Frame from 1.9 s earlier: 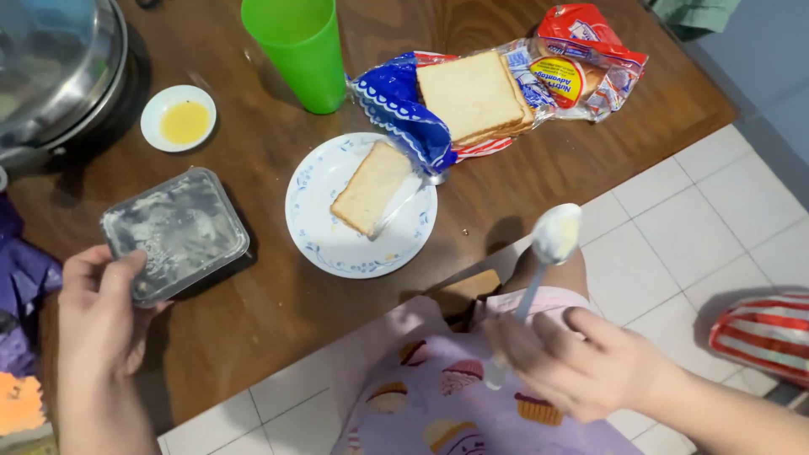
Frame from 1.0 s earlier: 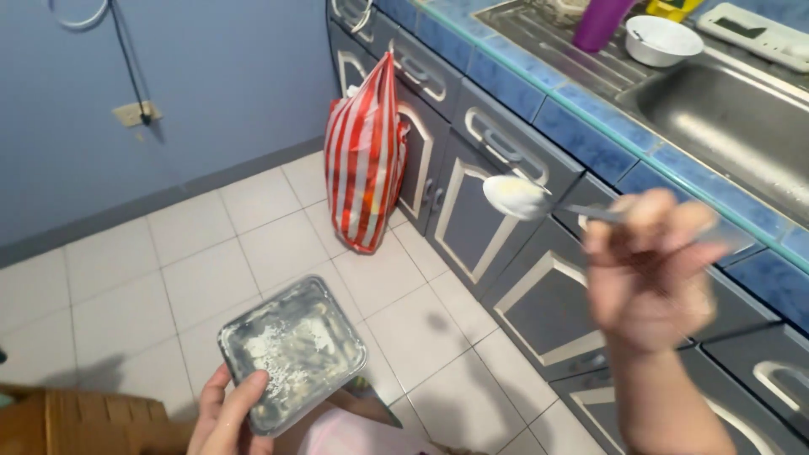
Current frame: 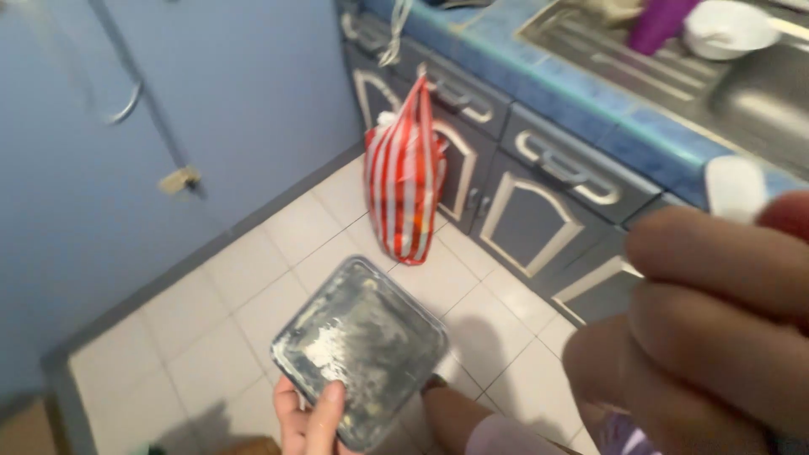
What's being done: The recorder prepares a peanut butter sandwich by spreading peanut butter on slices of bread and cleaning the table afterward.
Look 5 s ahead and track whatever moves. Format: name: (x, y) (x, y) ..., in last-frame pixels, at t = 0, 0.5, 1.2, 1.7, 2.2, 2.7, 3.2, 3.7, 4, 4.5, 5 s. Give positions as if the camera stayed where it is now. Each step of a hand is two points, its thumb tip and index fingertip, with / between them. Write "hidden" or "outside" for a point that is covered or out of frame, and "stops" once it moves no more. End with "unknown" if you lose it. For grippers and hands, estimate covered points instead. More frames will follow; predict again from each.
clear square plastic container: (360, 350) (519, 153) (607, 117) (612, 109) hidden hidden hidden hidden hidden hidden hidden
metal spoon with white residue: (792, 172) (741, 103) (679, 108) (660, 96) hidden hidden hidden hidden hidden hidden hidden
left hand: (330, 388)/(303, 353) (485, 151)/(466, 142) (596, 111)/(572, 115) (607, 110)/(579, 110) (611, 189)/(611, 184) outside outside outside outside outside outside

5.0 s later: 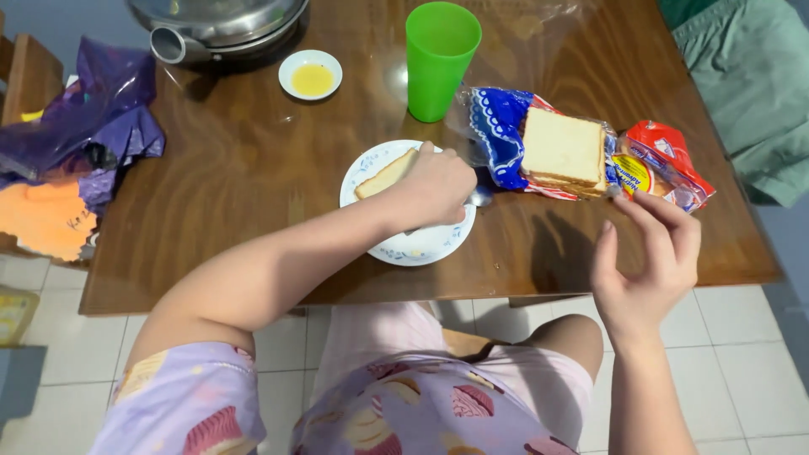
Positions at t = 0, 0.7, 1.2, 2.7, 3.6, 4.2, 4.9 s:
metal spoon: (473, 198) (358, 63) (399, 126) (337, 84) (645, 264) (664, 148) (455, 13)
peanut butter jar: outside outside outside hidden (544, 279) (561, 250) (604, 223)
red jar lid: outside outside outside hidden (587, 249) (610, 220) (434, 124)
left hand: (454, 212)/(449, 200) (371, 93)/(377, 96) (375, 157)/(375, 139) (340, 119)/(330, 110) (575, 293)/(613, 236) (642, 239)/(604, 172) (430, 148)/(420, 100)
right hand: (609, 223)/(619, 206) (544, 182)/(547, 163) outside unknown

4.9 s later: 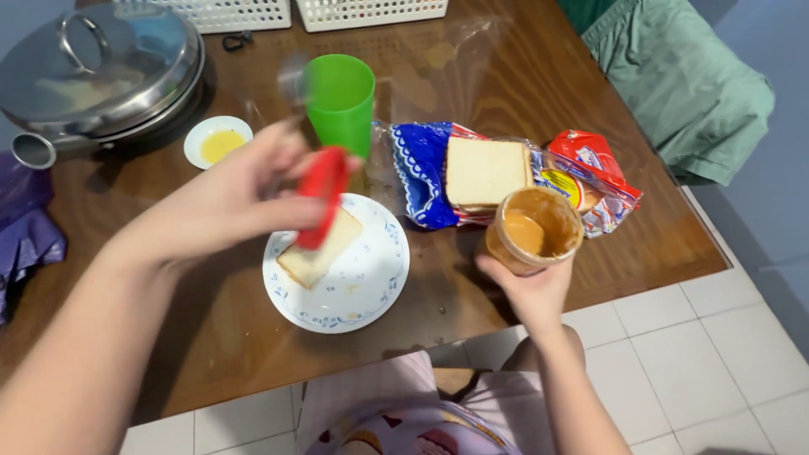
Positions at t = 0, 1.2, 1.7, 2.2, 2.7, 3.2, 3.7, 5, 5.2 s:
metal spoon: (296, 101) (443, 194) hidden hidden hidden hidden hidden hidden hidden
white bread slice: (487, 171) (663, 119) (629, 367) (593, 333) (588, 325) (585, 328) (586, 330) (592, 318) (594, 322)
red jar lid: (321, 197) (309, 226) stops
left hand: (324, 222)/(307, 171) (366, 225)/(397, 196) (515, 216)/(510, 203) (515, 218)/(506, 213) (523, 212)/(502, 202) (520, 202)/(516, 194) (520, 207)/(511, 200) (520, 189)/(513, 182) (512, 195)/(508, 191)
right hand: (494, 255)/(546, 217) (660, 137)/(655, 107) (634, 330)/(636, 351) (591, 295)/(599, 323) (579, 293)/(596, 314) (575, 294)/(592, 320) (575, 292)/(593, 321) (591, 283)/(600, 307) (589, 289)/(600, 311)

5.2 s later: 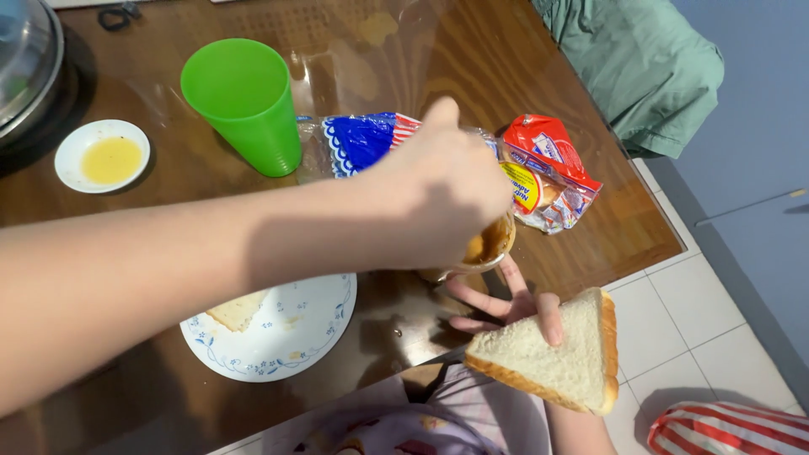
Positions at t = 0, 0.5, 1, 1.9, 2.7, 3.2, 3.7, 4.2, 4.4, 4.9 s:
metal spoon: hidden hidden (443, 199) (433, 203) (439, 122) (424, 176) (466, 49) (408, 198) (369, 221) (254, 210)
white bread slice: (554, 354) (558, 356) (558, 334) (524, 337) (615, 234) (623, 179) (542, 152) (504, 208) (466, 231) (357, 253)
left hand: (459, 221)/(453, 217) (468, 208)/(456, 209) (430, 167)/(416, 169) (418, 170)/(405, 175) (382, 76)/(379, 94) (385, 141)/(384, 155) (381, 0)/(384, 21) (326, 196)/(343, 174) (278, 224)/(293, 198) (194, 206)/(214, 197)
right hand: (548, 324)/(560, 345) (565, 310)/(567, 348) (594, 302)/(569, 330) (576, 320)/(543, 296) (711, 250)/(638, 203) (718, 193)/(645, 140) (631, 140)/(562, 116) (594, 192)/(513, 170) (548, 201)/(469, 188) (405, 206)/(344, 216)

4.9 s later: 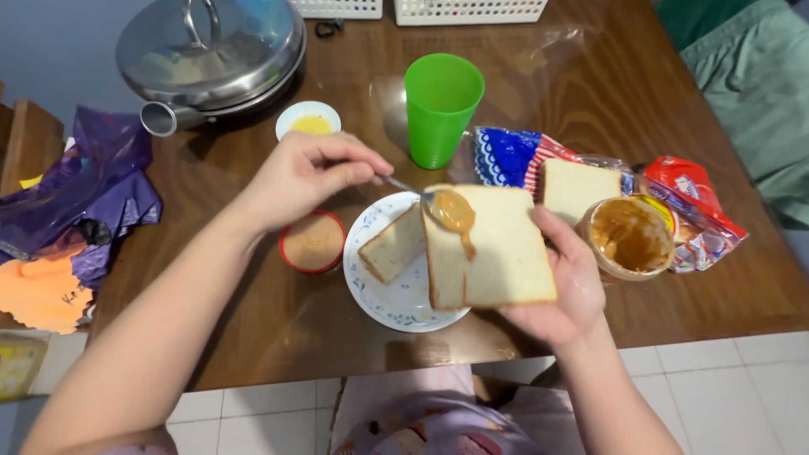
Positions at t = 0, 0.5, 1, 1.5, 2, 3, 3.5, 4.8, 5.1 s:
metal spoon: (412, 190) (416, 186) (422, 194) (395, 123) (419, 219) (414, 250) (416, 224) (390, 245) (405, 192)
white bread slice: (488, 246) (484, 233) (497, 258) (494, 234) (480, 237) (481, 234) (480, 234) (477, 232) (473, 234)
left hand: (370, 176)/(385, 172) (375, 160)/(388, 160) (387, 167)/(401, 168) (346, 103)/(362, 105) (384, 221)/(383, 206) (361, 249)/(378, 244) (378, 224)/(383, 221) (327, 249)/(350, 238) (366, 198)/(367, 195)
right hand: (543, 214)/(488, 211) (537, 199)/(483, 196) (549, 213)/(499, 207) (544, 210)/(493, 196) (543, 208)/(468, 200) (549, 199)/(465, 190) (548, 198)/(462, 189) (551, 196)/(458, 190) (547, 192)/(449, 191)

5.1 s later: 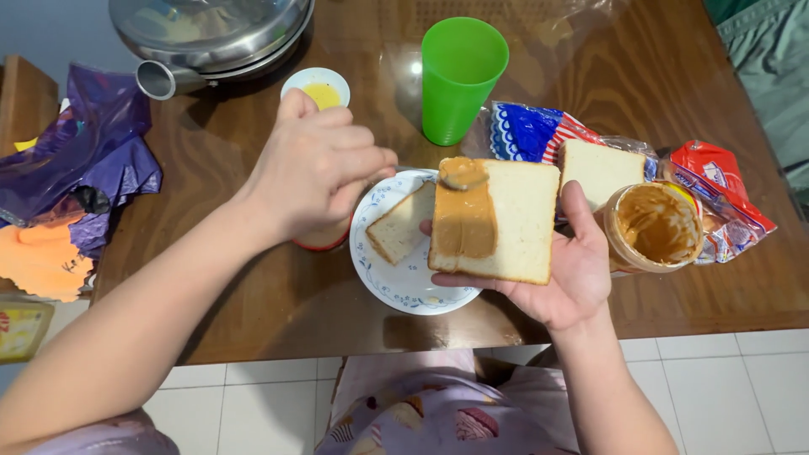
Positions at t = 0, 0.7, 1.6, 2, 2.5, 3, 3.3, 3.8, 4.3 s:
metal spoon: (423, 172) (406, 252) (426, 226) (419, 227) (389, 206) (435, 206) (429, 143) (425, 122) (441, 186)
white bread slice: (494, 220) (500, 213) (499, 206) (505, 207) (483, 223) (477, 233) (478, 239) (481, 243) (479, 261)
left hand: (382, 176)/(383, 173) (338, 247)/(358, 237) (385, 247)/(392, 239) (358, 243)/(371, 236) (321, 211)/(333, 196) (393, 193)/(408, 187) (383, 137)/(395, 129) (379, 118)/(387, 111) (410, 147)/(383, 165)
right hand: (578, 178)/(471, 172) (587, 179)/(479, 169) (590, 187)/(503, 163) (600, 181)/(493, 158) (567, 186)/(479, 181) (550, 183)/(453, 189) (557, 190)/(468, 196) (555, 191)/(475, 199) (555, 198)/(479, 204)

